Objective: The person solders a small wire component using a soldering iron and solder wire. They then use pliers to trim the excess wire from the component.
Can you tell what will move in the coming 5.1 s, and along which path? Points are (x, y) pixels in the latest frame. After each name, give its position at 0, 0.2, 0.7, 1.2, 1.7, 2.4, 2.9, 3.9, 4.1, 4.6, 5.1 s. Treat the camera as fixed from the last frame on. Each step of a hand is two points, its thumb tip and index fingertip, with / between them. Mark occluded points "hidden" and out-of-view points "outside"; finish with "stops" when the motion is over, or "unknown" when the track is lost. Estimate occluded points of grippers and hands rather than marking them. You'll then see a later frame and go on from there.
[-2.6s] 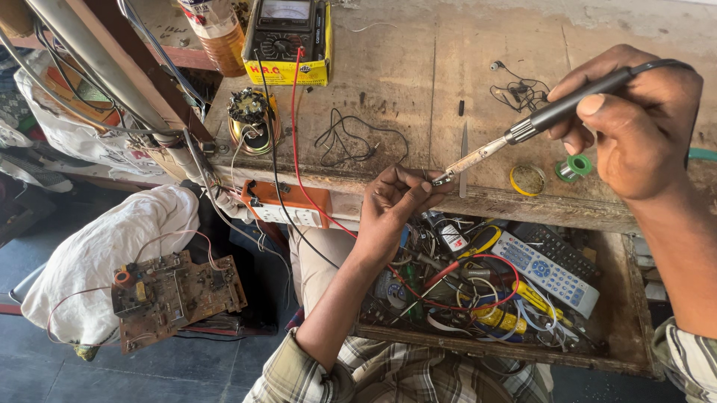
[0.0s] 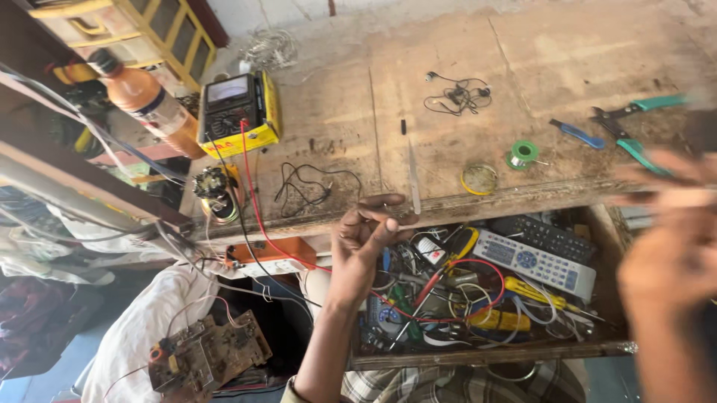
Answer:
black-handled soldering iron: (701, 132) (491, 152) (443, 165) (440, 166) (435, 167) (436, 160) (430, 158) (432, 162) stops
tiny green circuit board: hidden hidden (411, 225) (409, 223) (408, 220) (409, 217) (405, 216) (402, 213) (402, 214) stops
thin black cable with audio plug: (311, 188) (308, 191) (310, 190) (307, 193) (302, 191) (295, 192) stops
left hand: (391, 224)/(393, 222) (397, 228)/(398, 225) (396, 228)/(399, 223) (401, 234)/(399, 225) (400, 237)/(400, 225) (380, 225)/(381, 218) (392, 229)/(388, 220) (379, 214)/(383, 204) (378, 213)/(384, 205) (382, 211)/(386, 205) (391, 201)/(397, 211)
right hand: (694, 201)/outside (462, 210)/(475, 170) (426, 224)/(441, 175) (425, 226)/(439, 181) (427, 225)/(438, 179) (423, 215)/(440, 173) (420, 217)/(434, 177) (417, 216)/(439, 173) (417, 216)/(439, 173) (421, 218)/(441, 175) (422, 221)/(439, 180)

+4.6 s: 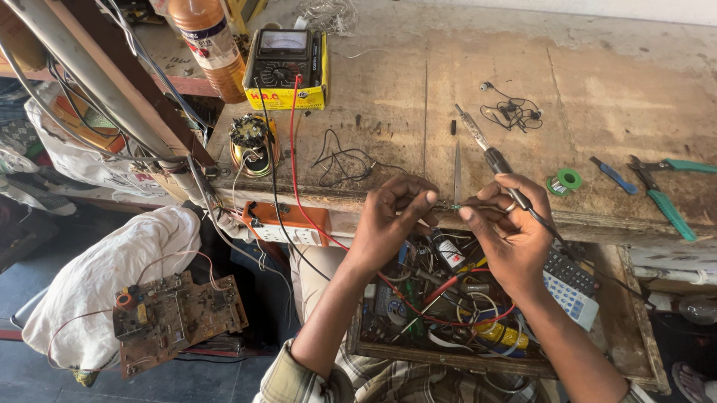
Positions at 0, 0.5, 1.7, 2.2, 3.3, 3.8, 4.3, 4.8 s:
black-handled soldering iron: (495, 160) (494, 164) (498, 160) (499, 161) (505, 165) (508, 167) (613, 219) (575, 221)
left hand: (432, 197)/(432, 194) (445, 189)/(443, 201) (439, 191)/(442, 202) (438, 194)/(441, 204) (429, 204)/(431, 211) (428, 203)/(435, 210) (422, 200)/(429, 210) (420, 203)/(426, 209)
right hand: (468, 213)/(500, 175) (467, 215)/(499, 179) (472, 216)/(511, 173) (473, 219)/(513, 174) (473, 218)/(509, 181) (475, 220)/(512, 182) (690, 252)/(663, 239) (650, 228)/(620, 245)

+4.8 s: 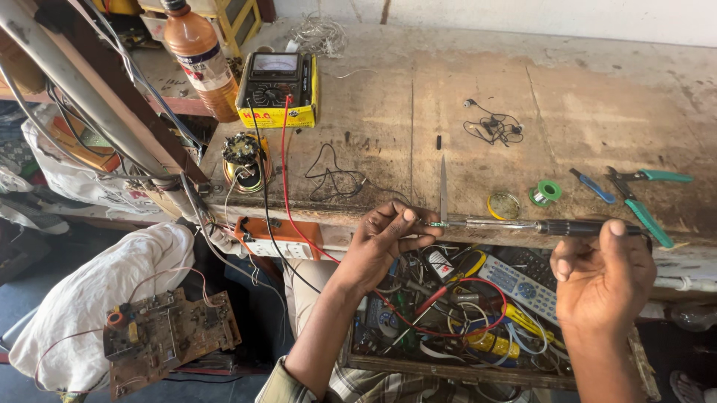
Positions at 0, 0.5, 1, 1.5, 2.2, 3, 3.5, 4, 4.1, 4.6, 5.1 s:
black-handled soldering iron: (551, 227) (550, 233) (542, 234) (540, 238) (543, 239) (542, 242) (543, 241) (591, 225) (581, 208) (471, 185) (470, 183)
right hand: (619, 232)/(593, 249) (610, 247)/(593, 242) (603, 243)/(587, 240) (601, 250)/(585, 241) (603, 254)/(589, 243) (603, 259)/(593, 241) (605, 258)/(594, 239) (647, 259)/(643, 244) (617, 253)/(629, 232) (456, 235)/(475, 202) (456, 229)/(475, 198)

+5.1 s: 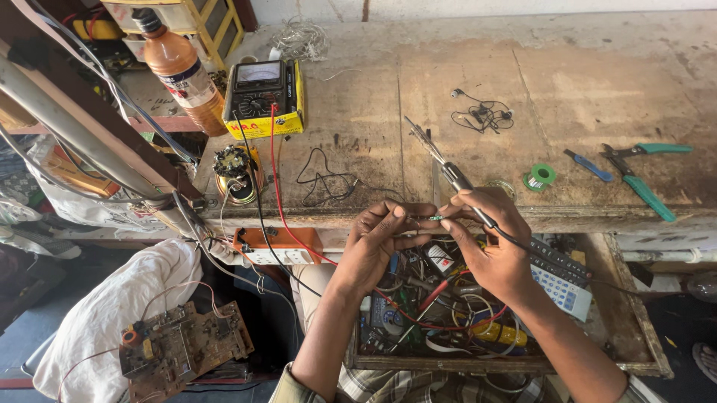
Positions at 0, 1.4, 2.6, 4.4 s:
black-handled soldering iron: (456, 177) (487, 167) (483, 171) (477, 167)
tiny green circuit board: (437, 218) (457, 210) (451, 214) (445, 212)
thin black cable with audio plug: (327, 181) (300, 181) (311, 180) (311, 180)
left hand: (396, 208)/(406, 216) (373, 165)/(373, 149) (435, 218)/(440, 220) (433, 220)/(430, 214)
right hand: (447, 224)/(461, 192) (470, 219)/(501, 179) (469, 218)/(497, 179) (468, 213)/(490, 174)

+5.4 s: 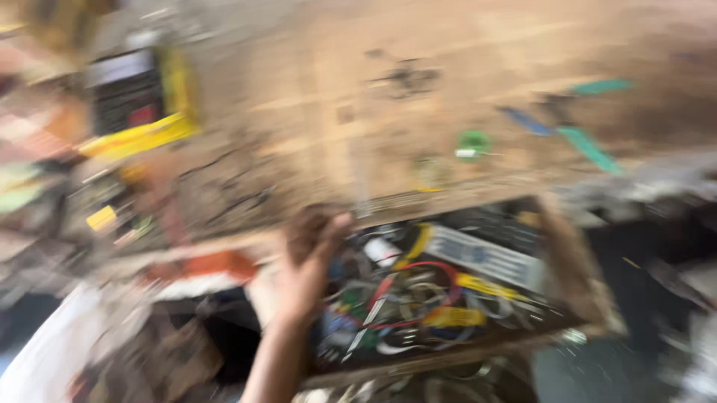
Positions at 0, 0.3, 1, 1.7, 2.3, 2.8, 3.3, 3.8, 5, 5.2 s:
tiny green circuit board: (353, 220) (348, 221) (349, 226) (356, 231) (350, 239) (353, 240) (355, 232) (351, 237) (348, 231) (347, 233)
left hand: (343, 223)/(341, 221) (341, 227)/(345, 226) (342, 233)/(348, 230) (344, 234)/(351, 231) (344, 247)/(353, 243) (345, 244)/(353, 241) (346, 245)/(353, 235) (344, 240)/(346, 234) (345, 240)/(349, 225) (339, 238)/(346, 223)

